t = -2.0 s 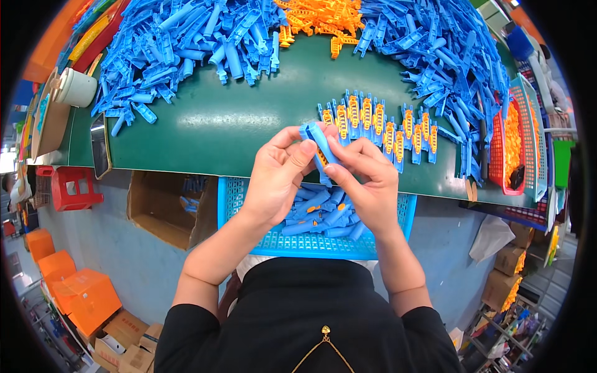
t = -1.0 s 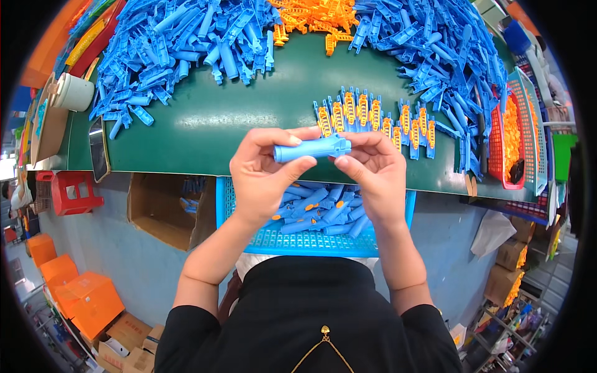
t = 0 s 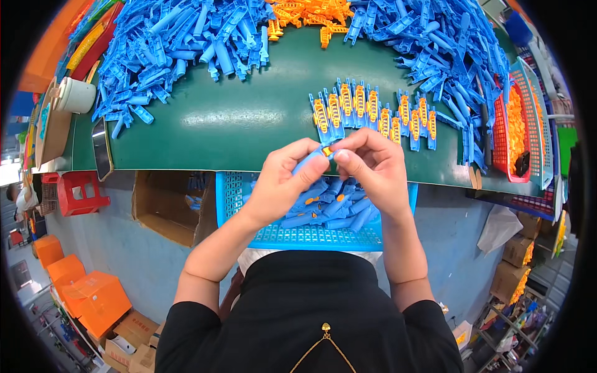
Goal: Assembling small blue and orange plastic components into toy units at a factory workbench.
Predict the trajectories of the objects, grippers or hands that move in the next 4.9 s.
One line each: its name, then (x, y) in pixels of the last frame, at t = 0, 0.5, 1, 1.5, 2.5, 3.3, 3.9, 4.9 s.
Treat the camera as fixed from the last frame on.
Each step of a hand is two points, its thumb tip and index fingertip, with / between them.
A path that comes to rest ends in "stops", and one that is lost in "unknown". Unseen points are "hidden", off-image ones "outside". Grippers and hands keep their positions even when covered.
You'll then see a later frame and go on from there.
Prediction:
blue plastic cover: (310, 160) (323, 171) hidden hidden hidden hidden hidden hidden
blue toy base with orange insert: (321, 117) (321, 117) (319, 133) (304, 133) (299, 140) (303, 149) (309, 147) (315, 164)
blue plastic cover: hidden hidden hidden (411, 66) (335, 119) (305, 140) (310, 140) (309, 160)
left hand: (323, 156)/(328, 164) (309, 163)/(306, 159) (306, 136)/(316, 124) (302, 141)/(311, 128) (292, 124)/(310, 101) (300, 137)/(291, 116) (308, 155)/(291, 134) (327, 169)/(320, 156)
right hand: (334, 161)/(333, 148) (332, 175)/(337, 162) (410, 83)/(408, 73) (411, 72)/(417, 60) (340, 147)/(342, 119) (310, 167)/(312, 133) (332, 153)/(338, 130) (334, 168)/(335, 148)

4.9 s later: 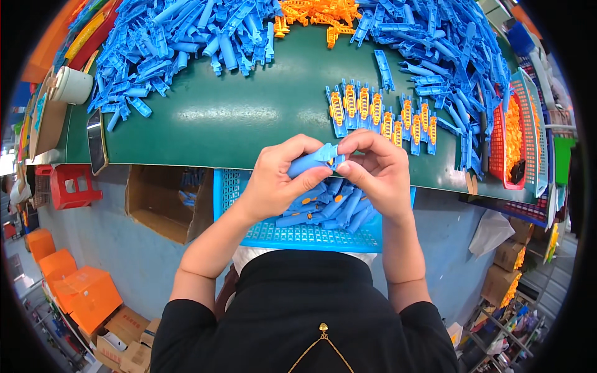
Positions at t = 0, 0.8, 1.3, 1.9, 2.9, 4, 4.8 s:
blue toy base with orange insert: (319, 165) (325, 179) hidden hidden hidden hidden hidden
blue plastic cover: (312, 160) (323, 185) hidden hidden hidden hidden hidden
blue toy base with orange insert: (337, 110) (337, 110) (332, 128) (317, 139) (322, 146) (324, 153) (331, 143)
blue plastic cover: (383, 70) (383, 70) (384, 56) (352, 126) (326, 141) (321, 147) (330, 147)
left hand: (329, 170)/(322, 157) (306, 162)/(312, 160) (322, 130)/(324, 116) (304, 114)/(333, 108) (309, 133)/(307, 117) (331, 161)/(322, 137) (319, 151)/(317, 131)
right hand: (336, 169)/(338, 149) (343, 176)/(341, 161) (388, 65)/(389, 54) (349, 145)/(358, 106) (321, 160)/(335, 133) (341, 155)/(341, 137) (334, 162)/(342, 140)

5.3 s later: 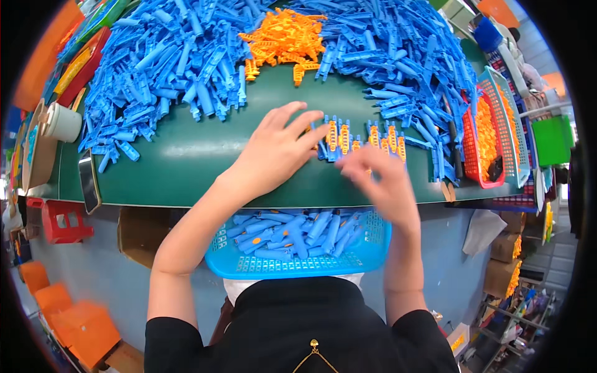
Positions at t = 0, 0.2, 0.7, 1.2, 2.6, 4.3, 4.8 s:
blue toy base with orange insert: (315, 138) (307, 157) (263, 169) (243, 155) (276, 173) (296, 174) hidden
blue plastic cover: (382, 94) (379, 94) (336, 121) (278, 161) (272, 169) (293, 178) hidden
left hand: (308, 154)/(314, 133) (303, 164)/(300, 150) (261, 148)/(277, 138) (233, 144)/(241, 126) (271, 174)/(254, 158) (280, 173)/(280, 169) (322, 66)/(310, 54)
right hand: (347, 175)/(345, 164) (381, 102)/(382, 96) (335, 100)/(340, 88) (305, 179)/(295, 162) (291, 176)/(295, 155) (302, 182)/(303, 174) (379, 136)/(375, 130)

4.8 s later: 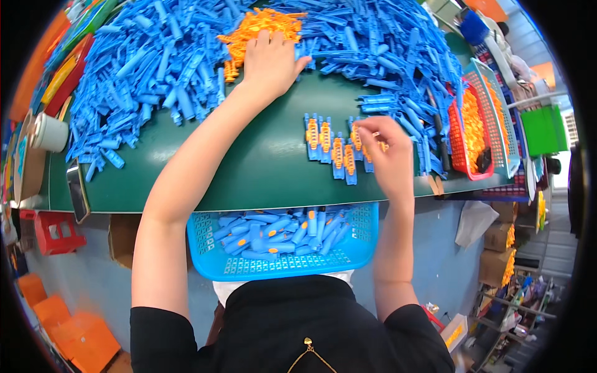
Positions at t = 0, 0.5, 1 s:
blue toy base with orange insert: (312, 135) (315, 146) (284, 142)
blue toy base with orange insert: (326, 138) (326, 144) (287, 108)
blue plastic cover: (377, 99) (370, 91) (347, 116)
left hand: (304, 63)/(291, 52) (310, 143)/(327, 119) (274, 146)/(283, 111)
right hand: (362, 132)/(358, 126) (374, 106)/(377, 97) (346, 129)/(345, 123)

